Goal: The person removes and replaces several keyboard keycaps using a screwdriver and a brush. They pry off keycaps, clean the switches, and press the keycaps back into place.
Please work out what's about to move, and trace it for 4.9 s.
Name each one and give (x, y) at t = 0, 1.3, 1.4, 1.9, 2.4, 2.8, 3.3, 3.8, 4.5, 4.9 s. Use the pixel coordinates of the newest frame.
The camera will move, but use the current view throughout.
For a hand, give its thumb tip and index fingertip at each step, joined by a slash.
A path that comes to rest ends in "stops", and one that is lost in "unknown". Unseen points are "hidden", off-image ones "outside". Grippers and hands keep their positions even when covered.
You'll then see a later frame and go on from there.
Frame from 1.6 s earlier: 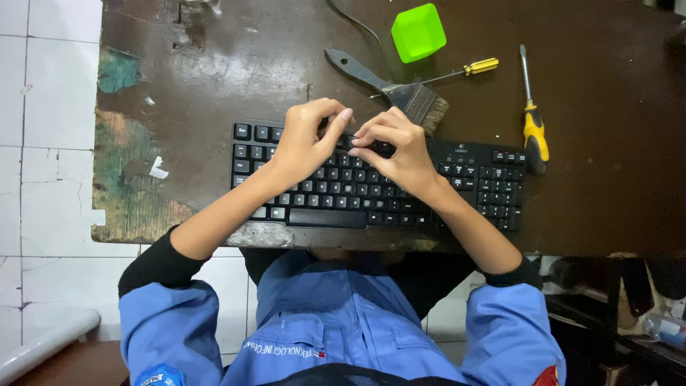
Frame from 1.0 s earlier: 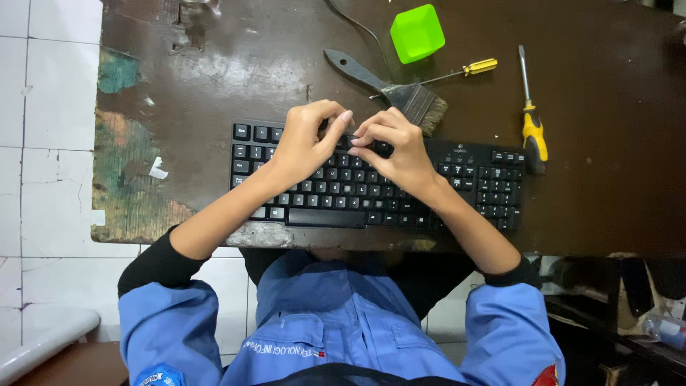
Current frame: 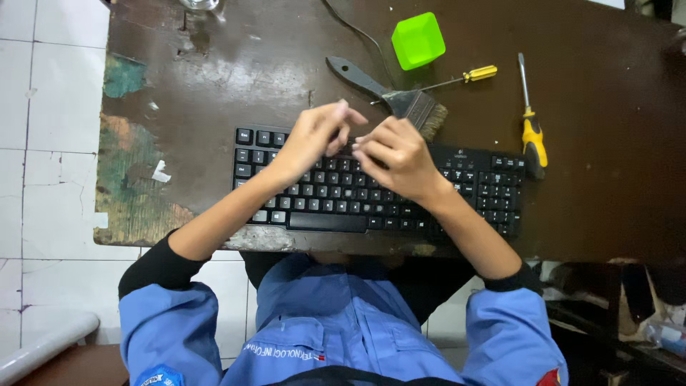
black keycap: (355, 145) (365, 132) (366, 130) (344, 145) (343, 144) (340, 145) (339, 149) (340, 117) (348, 123) (348, 122)
left hand: (344, 107)/(365, 121) (356, 129)/(373, 126) (348, 119)/(367, 121) (305, 71)/(315, 89) (306, 74)/(316, 92) (314, 78)/(318, 95) (299, 59)/(328, 76) (329, 94)/(352, 90) (345, 117)/(350, 93) (346, 120)/(352, 88)
right hand: (358, 150)/(365, 156) (367, 138)/(368, 124) (366, 136)/(368, 121) (340, 154)/(343, 138) (340, 154)/(343, 133) (338, 147)/(338, 148) (331, 153)/(347, 161) (343, 121)/(339, 108) (344, 130)/(345, 114) (345, 130)/(346, 110)

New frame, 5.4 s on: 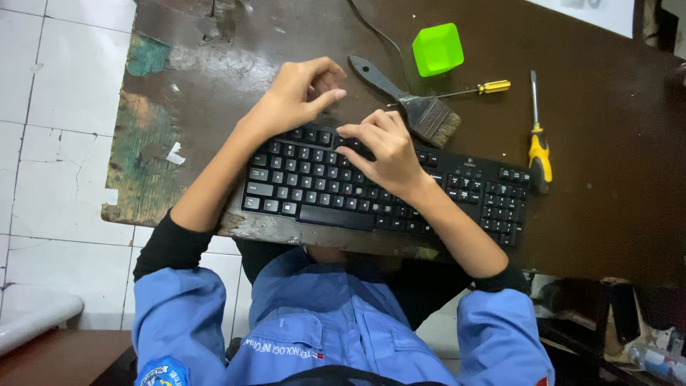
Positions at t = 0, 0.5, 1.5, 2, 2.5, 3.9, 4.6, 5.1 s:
large yellow and black screwdriver: (537, 138) (537, 138) (537, 138) (566, 117) (375, 204) (378, 200) (380, 181) (379, 183)
left hand: (343, 93)/(342, 83) (346, 133)/(345, 129) (321, 156)/(325, 129) (319, 154)/(327, 130) (319, 157)/(330, 131) (329, 148)/(339, 130) (358, 130)/(349, 123) (352, 116)/(341, 122)
right hand: (336, 147)/(342, 132) (342, 147)/(350, 151) (488, 86)/(491, 87) (561, 136)/(579, 137) (390, 229)/(390, 205) (386, 217)/(393, 194) (393, 196)/(387, 174) (394, 202)/(390, 179)

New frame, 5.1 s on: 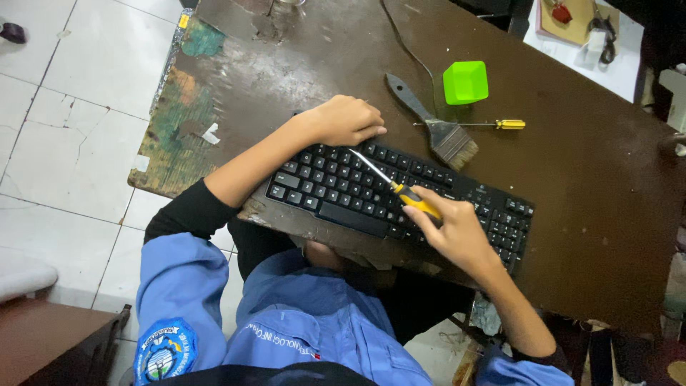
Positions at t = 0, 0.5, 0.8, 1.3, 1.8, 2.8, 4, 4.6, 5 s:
large yellow and black screwdriver: (401, 191) (401, 184) (393, 195) (390, 181) (382, 183) (382, 179) (460, 154) (477, 143) (479, 151)
left hand: (380, 128)/(367, 132) (389, 146)/(366, 139) (383, 138)/(374, 136) (382, 134)/(371, 135) (380, 134)/(370, 135) (383, 129)/(374, 142) (386, 89)/(383, 129) outside/(342, 33) outside/(327, 29)
right hand: (409, 212)/(408, 190) (411, 197)/(405, 181) (397, 217)/(401, 194) (396, 195)/(392, 177) (388, 200)/(386, 180) (388, 195)/(384, 175) (461, 170)/(461, 148) (462, 149)/(448, 130) (311, 149)/(308, 111)

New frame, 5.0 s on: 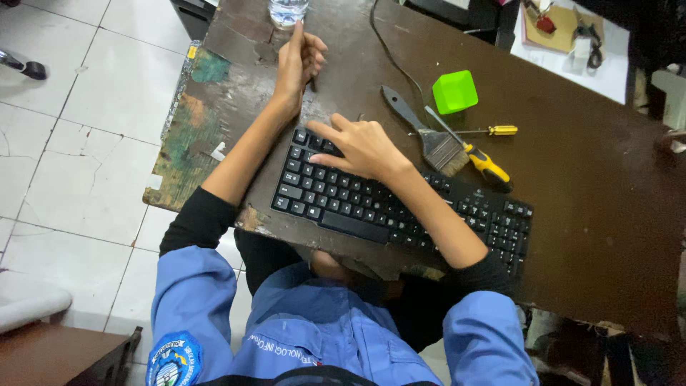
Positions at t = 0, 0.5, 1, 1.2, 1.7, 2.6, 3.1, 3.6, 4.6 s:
left hand: (300, 23)/(323, 50) (315, 33)/(328, 57) (320, 39)/(328, 61) (320, 39)/(328, 61) (323, 41)/(328, 64) (338, 109)/(353, 97) (343, 107)/(350, 103) (327, 103)/(337, 104) (343, 120)/(335, 104)
right hand: (312, 160)/(309, 125) (310, 150)/(308, 126) (320, 142)/(318, 135) (321, 143)/(317, 136) (312, 147)/(318, 140) (340, 97)/(342, 106) (342, 96)/(342, 105) (340, 98)/(344, 107) (364, 84)/(370, 93)

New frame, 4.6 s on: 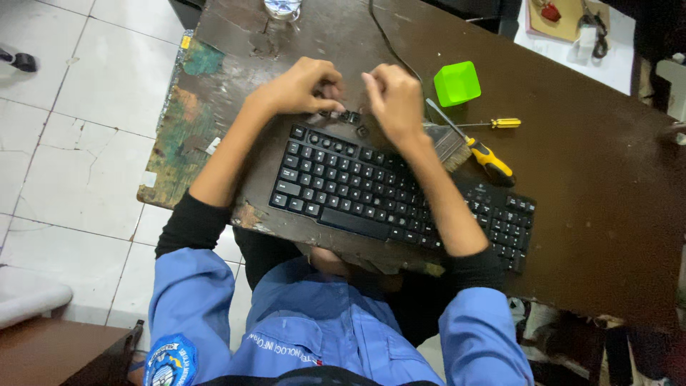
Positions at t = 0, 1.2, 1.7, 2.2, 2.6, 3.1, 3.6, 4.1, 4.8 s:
gray-handled paintbrush: (431, 132) (428, 116) (353, 130) (343, 123) (357, 133) (366, 137) (415, 127) (413, 105) (419, 107)
left hand: (343, 113)/(335, 97) (315, 137)/(338, 64) (300, 151)/(333, 79) (289, 146)/(327, 78) (289, 145)/(327, 77) (289, 145)/(327, 79) (301, 141)/(325, 71) (326, 124)/(341, 92) (329, 109)/(331, 91)
right hand: (365, 76)/(371, 86) (416, 124)/(420, 112) (341, 146)/(356, 140) (329, 133)/(326, 124) (350, 152)/(375, 152) (356, 149)/(363, 141) (413, 143)/(422, 125) (412, 110)/(413, 100) (365, 128)/(362, 117)

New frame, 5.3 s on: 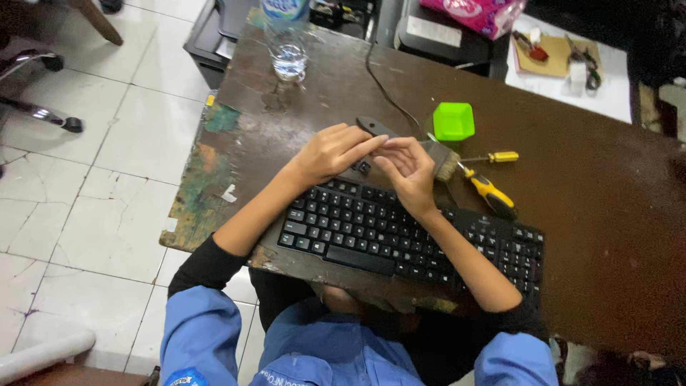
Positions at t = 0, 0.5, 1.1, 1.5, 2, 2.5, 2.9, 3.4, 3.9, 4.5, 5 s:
black keycap: (349, 148) (375, 155) (378, 157) (350, 163) (321, 174) (316, 179) stops
black keycap: hidden hidden hidden hidden hidden hidden hidden hidden (343, 148) (354, 136) (358, 125)
left hand: (367, 149)/(386, 138) (374, 149)/(390, 137) (380, 161)/(386, 148) (344, 164)/(360, 132) (320, 151)/(322, 123) (323, 146)/(323, 121) (338, 151)/(346, 127) (346, 165)/(357, 149) (346, 163)/(342, 149) (351, 145)/(368, 107) (357, 121)/(361, 108)
right hand: (377, 158)/(384, 144) (371, 162)/(382, 155) (373, 165)/(380, 158) (350, 169)/(351, 158) (319, 180)/(321, 171) (316, 184)/(318, 182) (312, 181)/(325, 189) (315, 186)/(328, 191) (354, 145)/(360, 154) (374, 134)/(373, 135) (370, 133)/(377, 128)

